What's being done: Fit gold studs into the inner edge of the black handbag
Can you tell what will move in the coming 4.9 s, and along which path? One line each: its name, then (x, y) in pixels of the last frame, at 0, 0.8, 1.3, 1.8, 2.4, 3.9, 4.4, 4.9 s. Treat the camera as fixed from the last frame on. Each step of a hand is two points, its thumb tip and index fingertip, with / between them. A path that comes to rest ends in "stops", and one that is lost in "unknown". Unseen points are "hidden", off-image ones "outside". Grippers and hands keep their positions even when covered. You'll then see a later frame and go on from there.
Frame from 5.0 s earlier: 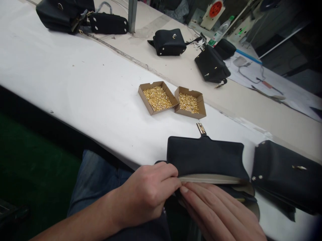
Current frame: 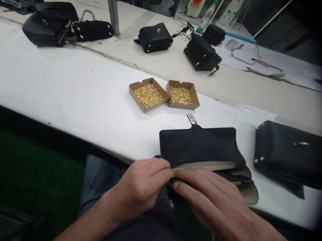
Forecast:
left hand: (165, 177)/(176, 180) (163, 177)/(176, 181) (163, 179)/(175, 185) (163, 178)/(175, 186) (163, 180)/(175, 184) (161, 186)/(172, 187) (162, 189)/(173, 187) (163, 189)/(174, 189)
right hand: (193, 196)/(174, 188) (192, 178)/(191, 179) (194, 189)/(180, 185) (193, 192)/(175, 187) (190, 192)/(181, 191) (188, 188)/(182, 191) (186, 194)/(185, 206) (185, 196)/(183, 202)

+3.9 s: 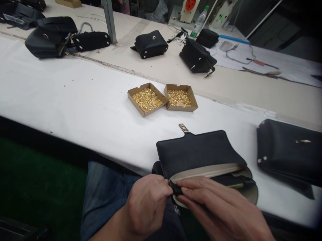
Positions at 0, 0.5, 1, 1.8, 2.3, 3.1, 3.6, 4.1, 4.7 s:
black handbag with open flap and gold clasp: (202, 171) (207, 174) (208, 175) (211, 179) (210, 178) (204, 171) (203, 172) (204, 173) (206, 173)
left hand: (163, 193)/(174, 193) (164, 195)/(175, 193) (165, 195)/(177, 195) (163, 197)/(175, 198) (164, 199)/(175, 195) (168, 199)/(178, 198) (164, 195)/(175, 196) (166, 197)/(175, 200) (166, 198)/(175, 197)
right hand: (190, 193)/(184, 197) (188, 200)/(188, 213) (188, 202)/(186, 209) (198, 211)/(184, 214) (197, 205)/(189, 207) (192, 199)/(188, 194) (199, 210)/(181, 204) (186, 205)/(180, 205) (190, 206)/(183, 212)

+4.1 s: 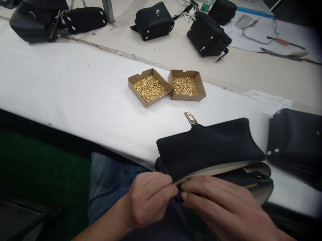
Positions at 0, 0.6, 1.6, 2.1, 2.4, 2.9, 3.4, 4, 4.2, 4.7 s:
black handbag with open flap and gold clasp: (212, 167) (214, 167) (214, 169) (214, 170) (213, 169) (212, 166) (212, 166) (205, 165) (201, 165) (201, 170)
left hand: (169, 190)/(178, 194) (169, 192)/(179, 191) (167, 198)/(177, 196) (169, 192)/(178, 194) (171, 194)/(180, 194) (168, 193)/(178, 188) (168, 195)/(182, 190) (171, 182)/(178, 179) (168, 183)/(176, 178) (168, 191)/(177, 185)
right hand: (191, 200)/(183, 199) (196, 201)/(187, 206) unknown

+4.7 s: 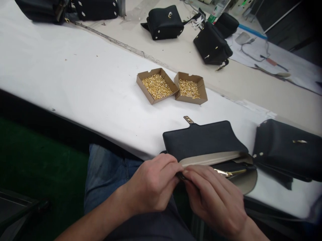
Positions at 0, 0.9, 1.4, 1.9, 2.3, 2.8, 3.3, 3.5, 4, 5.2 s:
black handbag with open flap and gold clasp: (207, 162) (213, 162) (214, 161) (215, 160) (219, 160) (211, 160) (209, 163) stops
left hand: (176, 179)/(185, 174) (172, 178)/(184, 177) (171, 179)/(185, 177) (175, 175)/(185, 176) (173, 171)/(186, 176) (173, 174)/(185, 174) (174, 175)/(184, 175) (172, 177)/(182, 177) (170, 177)/(179, 178) (176, 182)/(180, 179)
right hand: (189, 177)/(185, 174) (199, 188)/(187, 182) (203, 192)/(191, 191) (200, 181)/(191, 177) (196, 175)/(191, 176) (194, 175)/(186, 176) (192, 183)/(186, 179) (193, 184)/(186, 180) (188, 178)/(179, 176) (207, 190)/(188, 185)

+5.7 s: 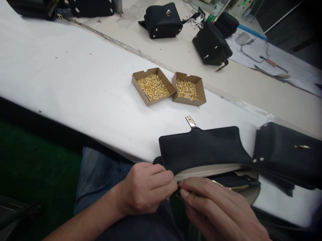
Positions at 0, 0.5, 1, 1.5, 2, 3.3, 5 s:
black handbag with open flap and gold clasp: (205, 169) (205, 166) (208, 170) (213, 166) (214, 167) hidden hidden
left hand: (168, 188)/(177, 188) (170, 187)/(180, 186) (170, 191)/(180, 188) (173, 192)/(184, 190) (175, 195)/(182, 194) unknown
right hand: (194, 196)/(186, 202) (193, 193)/(190, 205) (199, 199)/(188, 205) (200, 194)/(198, 206) (201, 198)/(199, 214) unknown

